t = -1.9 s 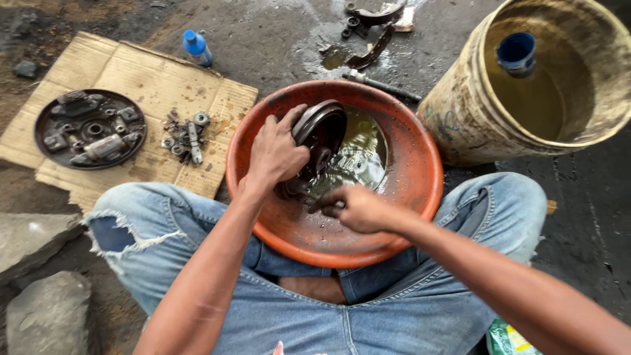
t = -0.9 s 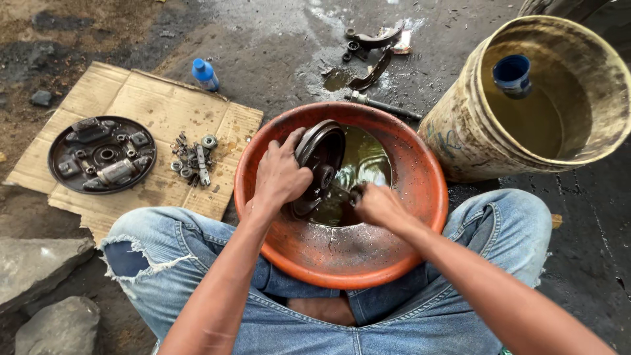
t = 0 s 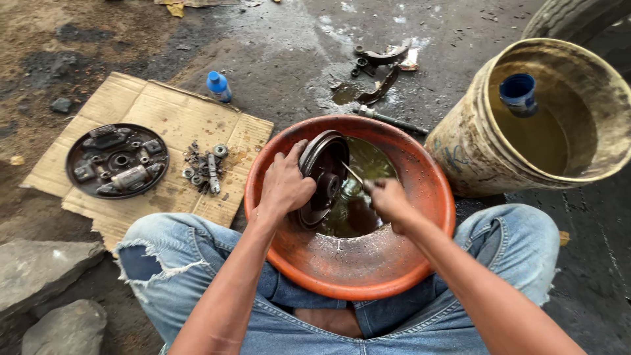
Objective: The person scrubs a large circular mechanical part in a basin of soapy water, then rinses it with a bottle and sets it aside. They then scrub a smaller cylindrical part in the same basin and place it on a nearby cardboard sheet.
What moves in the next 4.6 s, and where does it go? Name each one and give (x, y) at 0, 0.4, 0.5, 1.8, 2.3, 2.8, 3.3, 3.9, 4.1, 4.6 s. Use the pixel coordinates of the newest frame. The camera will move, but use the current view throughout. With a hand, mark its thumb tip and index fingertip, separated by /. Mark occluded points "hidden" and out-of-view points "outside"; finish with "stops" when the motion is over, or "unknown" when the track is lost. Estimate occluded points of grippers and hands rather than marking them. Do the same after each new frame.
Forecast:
dark metal brake drum: (322, 177) (321, 179) (322, 180) (328, 182) (332, 181) (329, 183) (335, 182) (333, 183) (334, 185) (325, 182)
thin-handled small brush: (355, 176) (349, 163) (344, 167) (363, 171) (359, 202) (361, 174) (359, 197) (361, 183) (362, 178) (364, 165)
left hand: (304, 183)/(302, 138) (304, 186)/(302, 140) (305, 187)/(303, 142) (331, 166)/(319, 145) (335, 165)/(325, 145) (338, 163)/(328, 142) (336, 179)/(326, 144) (339, 170)/(324, 146) (344, 171)/(329, 146) (332, 167)/(316, 142)
right hand: (365, 183)/(361, 194) (363, 171)/(352, 179) (359, 175)/(349, 183) (385, 181)/(370, 186) (367, 207)/(374, 206) (381, 190)/(370, 191) (373, 204)/(367, 208) (367, 221)/(371, 211) (367, 216)/(369, 208) (381, 176)/(374, 173)

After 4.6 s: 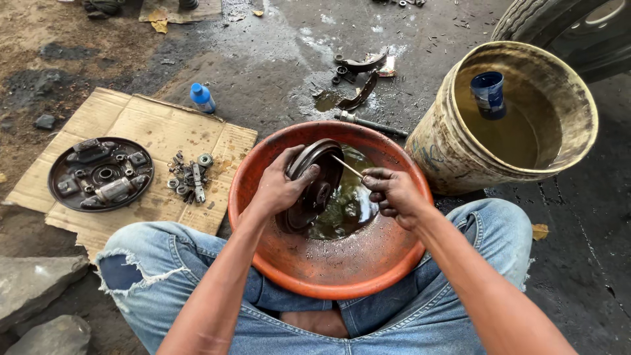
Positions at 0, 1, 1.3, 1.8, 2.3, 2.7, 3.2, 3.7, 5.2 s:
dark metal brake drum: (313, 184) (315, 184) (312, 183) (312, 183) (314, 183) (332, 203) (311, 204) (297, 203) (297, 201)
thin-handled small brush: (350, 168) (352, 182) (317, 228) (348, 203) (341, 180) (383, 168) hidden hidden (332, 155)
left hand: (318, 169)/(302, 146) (314, 169)/(301, 147) (311, 166)/(298, 147) (308, 166)/(294, 147) (316, 172)/(305, 147) (302, 191)/(333, 170) (313, 179)/(299, 183) (290, 174)/(275, 144) (292, 169)/(279, 166)
right hand: (367, 177)/(361, 175) (365, 191)/(363, 188) (332, 233)/(330, 226) (356, 206)/(355, 197) (359, 190)/(352, 185) (393, 179)/(396, 164) (358, 217)/(351, 204) (353, 215)/(350, 187) (346, 212)/(352, 208)

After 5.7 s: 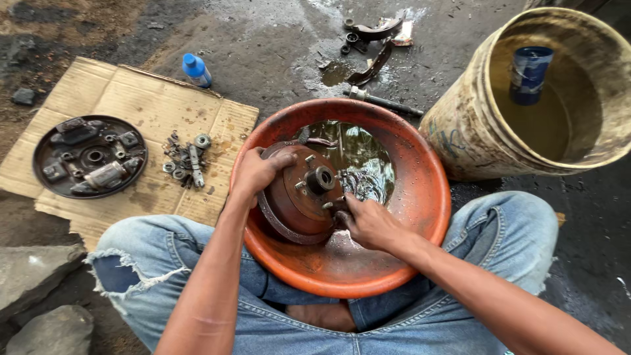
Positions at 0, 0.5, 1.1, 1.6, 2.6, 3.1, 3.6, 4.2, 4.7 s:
small dark scrubbing pad: (341, 209) (345, 190) (343, 206) (356, 194) (320, 213) (329, 217) (315, 188) (298, 154) (310, 140)
left hand: (293, 158)/(275, 151) (294, 159)/(277, 154) (295, 161)/(280, 154) (294, 159)/(282, 154) (292, 163)/(275, 158) (293, 164)/(271, 152) (283, 143)/(265, 148) (271, 146)/(265, 153) (294, 165)/(264, 154)
right hand: (345, 209)/(346, 204) (342, 192)/(349, 190) (342, 207)/(340, 193) (371, 198)/(371, 187) (329, 223)/(321, 202) (338, 225)/(331, 207) (290, 186)/(300, 175) (304, 163)/(309, 160) (321, 148)/(322, 137)

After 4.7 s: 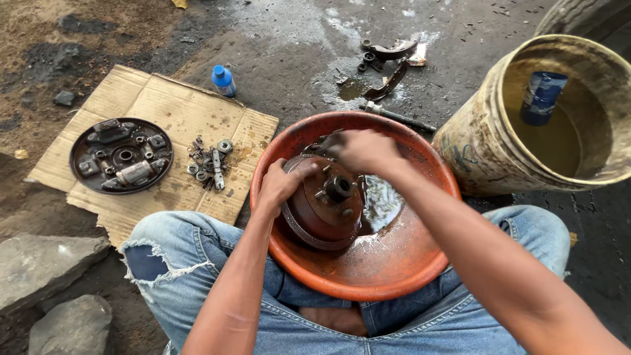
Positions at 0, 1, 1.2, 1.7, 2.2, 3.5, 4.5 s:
dark metal brake drum: (321, 201) (323, 199) (325, 199) (325, 199) (357, 208) (358, 202) (358, 195)
small dark scrubbing pad: (329, 146) (345, 167) (336, 155) (371, 177) (395, 187) (391, 167) hidden
left hand: (314, 168)/(285, 158) (318, 170)/(281, 158) (319, 170)/(284, 158) (309, 158)/(286, 154) (343, 158)/(340, 159) (357, 156)/(345, 157) (371, 148)/(353, 146)
right hand: (339, 154)/(340, 144) (340, 167)/(350, 174) (331, 156)/(335, 162) (368, 180)/(378, 173) (404, 190)/(395, 176) (404, 170)/(395, 160) (524, 117)/(527, 83)

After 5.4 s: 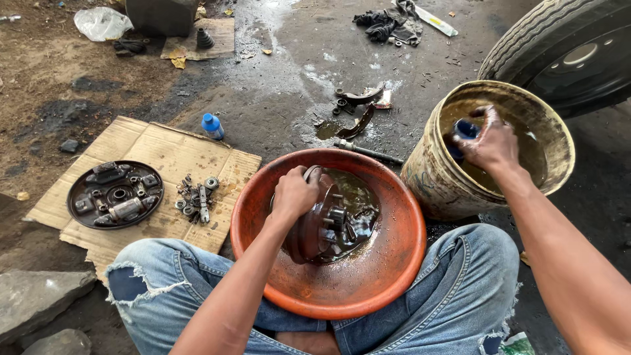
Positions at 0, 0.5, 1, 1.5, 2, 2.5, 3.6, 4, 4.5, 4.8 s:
dark metal brake drum: (314, 217) (322, 219) (319, 216) (317, 216) (319, 214) (317, 235) (307, 212) (303, 222) (299, 215) (299, 213)
blue cut plastic bottle cup: (463, 136) (446, 108) (353, 162) (379, 141) (412, 116) (474, 152) (517, 121) (426, 125) (330, 167) (332, 170)
left hand: (316, 170)/(303, 168) (342, 183)/(317, 167) (337, 185)/(313, 183) (333, 179)/(306, 190) (335, 198)/(312, 196) (330, 195)/(306, 191) (291, 195)/(275, 173) (292, 204)/(286, 190) (284, 199)/(287, 175) (286, 202)/(285, 175)
right hand: (457, 135)/(478, 117) (430, 123)/(458, 65) (361, 162)/(343, 136) (336, 153)/(320, 136) (398, 138)/(405, 106) (487, 160)/(479, 144) (491, 121)/(517, 92) (395, 137)/(413, 91) (324, 181)/(314, 141) (331, 180)/(316, 147)

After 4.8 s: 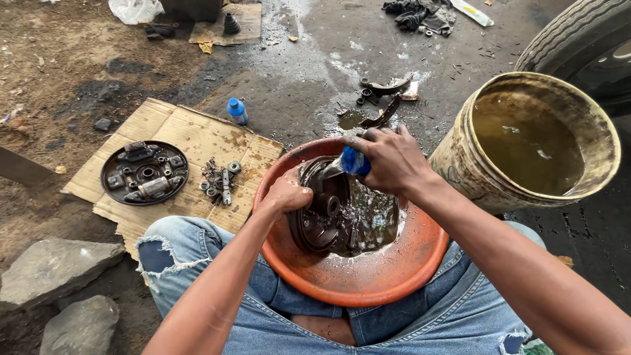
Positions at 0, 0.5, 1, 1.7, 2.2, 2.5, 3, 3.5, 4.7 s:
dark metal brake drum: (318, 204) (315, 212) (316, 198) (355, 171) (357, 172) (330, 182) (326, 186) (324, 193) (374, 154)
blue cut plastic bottle cup: (359, 160) (356, 168) (369, 171) (367, 206) stops
left hand: (306, 193)/(306, 166) (308, 190)/(308, 162) (299, 180)/(302, 151) (345, 198)/(371, 162) (337, 192)/(369, 153) (309, 168)/(327, 127) (311, 161)/(321, 131) (306, 185)/(326, 148) (349, 173)/(398, 142)
right hand: (354, 172)/(340, 138) (359, 165)/(343, 139) (374, 171)/(349, 142) (381, 177)/(384, 164) (385, 168)/(387, 155) (382, 168)/(389, 158) (308, 285)/(296, 225) (356, 206)/(367, 162) (388, 161)/(409, 141)

